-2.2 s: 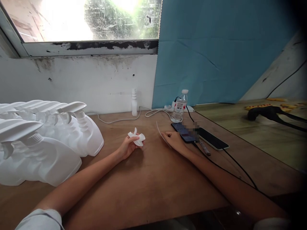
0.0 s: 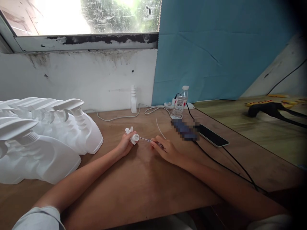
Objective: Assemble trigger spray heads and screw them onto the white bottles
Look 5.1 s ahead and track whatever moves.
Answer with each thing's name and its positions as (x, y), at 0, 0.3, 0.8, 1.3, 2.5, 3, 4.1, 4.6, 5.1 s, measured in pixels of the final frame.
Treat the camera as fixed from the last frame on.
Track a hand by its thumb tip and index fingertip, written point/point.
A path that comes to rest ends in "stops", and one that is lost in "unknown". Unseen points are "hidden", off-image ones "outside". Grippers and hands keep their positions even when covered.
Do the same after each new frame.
white trigger spray head: (133, 135) (132, 136) (134, 138) (134, 138) (133, 133) (142, 137) hidden (145, 140) (145, 140)
small clear-handled screwdriver: (153, 142) (151, 139) (153, 140) (153, 139) (163, 136) (168, 131) (92, 114) (153, 89) (170, 94)
small white ring gasket: hidden hidden hidden hidden (151, 137) (156, 129) stops
white plastic bottle: (89, 133) (89, 133) (89, 133) (89, 133) (89, 133) (89, 133) (89, 133) (131, 114) (145, 118)
white trigger spray head: (70, 106) (70, 106) (70, 106) (70, 106) (70, 106) (70, 106) (70, 106) (150, 77) (168, 88)
left hand: (138, 132)/(134, 134) (137, 132)/(133, 136) (140, 135)/(134, 135) (140, 135)/(134, 136) (139, 134)/(134, 132) (145, 142)/(143, 136) (143, 144)/(147, 135) (143, 137)/(141, 129) (140, 139)/(129, 118)
right hand: (152, 144)/(154, 148) (154, 140)/(155, 143) (155, 138)/(158, 142) (156, 137)/(160, 139) (162, 136)/(164, 139) (164, 130)/(166, 132) (79, 120)/(84, 113) (137, 87)/(144, 87) (158, 89)/(160, 93)

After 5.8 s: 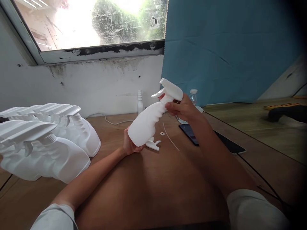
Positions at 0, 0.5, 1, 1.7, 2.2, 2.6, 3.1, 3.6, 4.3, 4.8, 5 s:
small clear-handled screwdriver: (176, 102) (211, 99) (259, 96) (252, 97) (252, 90) (193, 109) hidden hidden hidden (169, 111) (171, 113)
white plastic bottle: (145, 124) (130, 112) (116, 108) (130, 105) (133, 104) stops
white trigger spray head: (170, 91) (223, 72) outside outside outside (192, 73) (135, 129) (140, 132) (136, 137) (133, 136) (132, 135)
thin plastic dip tube: hidden hidden (223, 74) (213, 77) (233, 96) (177, 122) (162, 152) (166, 152) (180, 140) (189, 132) (186, 136)
left hand: (130, 126)/(149, 138) (123, 122)/(134, 123) (131, 114)/(119, 111) (134, 115)/(127, 114) (137, 114)/(133, 113) (132, 118)/(131, 119) (129, 122)/(140, 128) (138, 131)/(138, 126) (139, 127)/(135, 129) unknown

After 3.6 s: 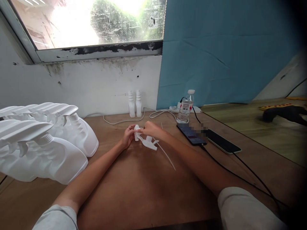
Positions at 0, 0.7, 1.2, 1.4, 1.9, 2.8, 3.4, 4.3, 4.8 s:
small clear-handled screwdriver: hidden hidden (167, 111) (169, 113) (152, 123) (138, 130) (141, 128) (141, 126) (144, 126)
white trigger spray head: (138, 132) (134, 137) (131, 136) (130, 135) (132, 137) (134, 135) (128, 135) (130, 137) (134, 135)
thin plastic dip tube: (164, 152) (177, 140) (186, 132) (184, 136) (181, 140) stops
right hand: (136, 132)/(146, 135) (134, 137)/(137, 139) (163, 114)/(167, 120) (165, 116)/(169, 121) (148, 109)/(147, 119) (136, 128)/(138, 132) (135, 128)/(143, 131) (140, 123)/(145, 125) (144, 122)/(145, 124)

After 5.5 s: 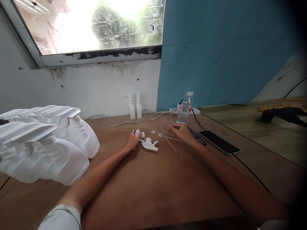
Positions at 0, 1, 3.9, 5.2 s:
small clear-handled screwdriver: (174, 128) (169, 135) (160, 101) (195, 98)
white plastic bottle: (87, 137) (87, 137) (137, 119) (167, 130)
white trigger spray head: (69, 114) (69, 114) (156, 86) (215, 107)
left hand: (141, 134)/(140, 132) (140, 133)/(140, 131) (144, 134)/(135, 125) (149, 134)/(149, 128)
right hand: (169, 126)/(170, 132) (172, 136)/(165, 133) (146, 102)/(152, 98) (202, 110)/(194, 107)

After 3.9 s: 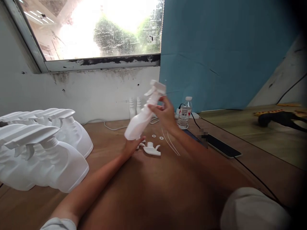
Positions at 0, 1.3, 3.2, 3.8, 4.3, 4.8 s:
small clear-handled screwdriver: (162, 104) (195, 101) (168, 124) (162, 124) (153, 128) (165, 126)
white plastic bottle: (139, 121) (169, 132) hidden (128, 113) stops
white trigger spray head: (157, 90) (215, 110) (161, 120) (155, 121) (143, 128) (130, 140)
left hand: (144, 137)/(136, 129) (150, 136)/(150, 131) unknown
right hand: (148, 105)/(154, 101) (202, 112)/(194, 110) (163, 122)/(162, 122) (157, 122)/(156, 122) (147, 127)/(145, 127) (161, 126)/(157, 123)

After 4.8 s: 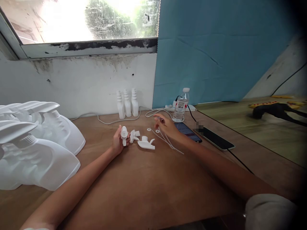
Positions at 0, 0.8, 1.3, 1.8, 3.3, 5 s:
small clear-handled screwdriver: (161, 119) (151, 150) (144, 151) (150, 147) (167, 131) (166, 130)
white trigger spray head: (124, 135) (132, 141) (130, 140) (129, 142) (123, 129) (125, 138)
left hand: (123, 125)/(127, 136) (134, 133)/(131, 137) (132, 132)/(129, 135) (132, 131)/(131, 139) (122, 126)/(123, 126) (131, 124)/(133, 120)
right hand: (156, 119)/(153, 117) (147, 149)/(143, 147) (144, 152)/(138, 148) (147, 148)/(141, 145) (164, 128)/(162, 131) (166, 132)/(161, 128)

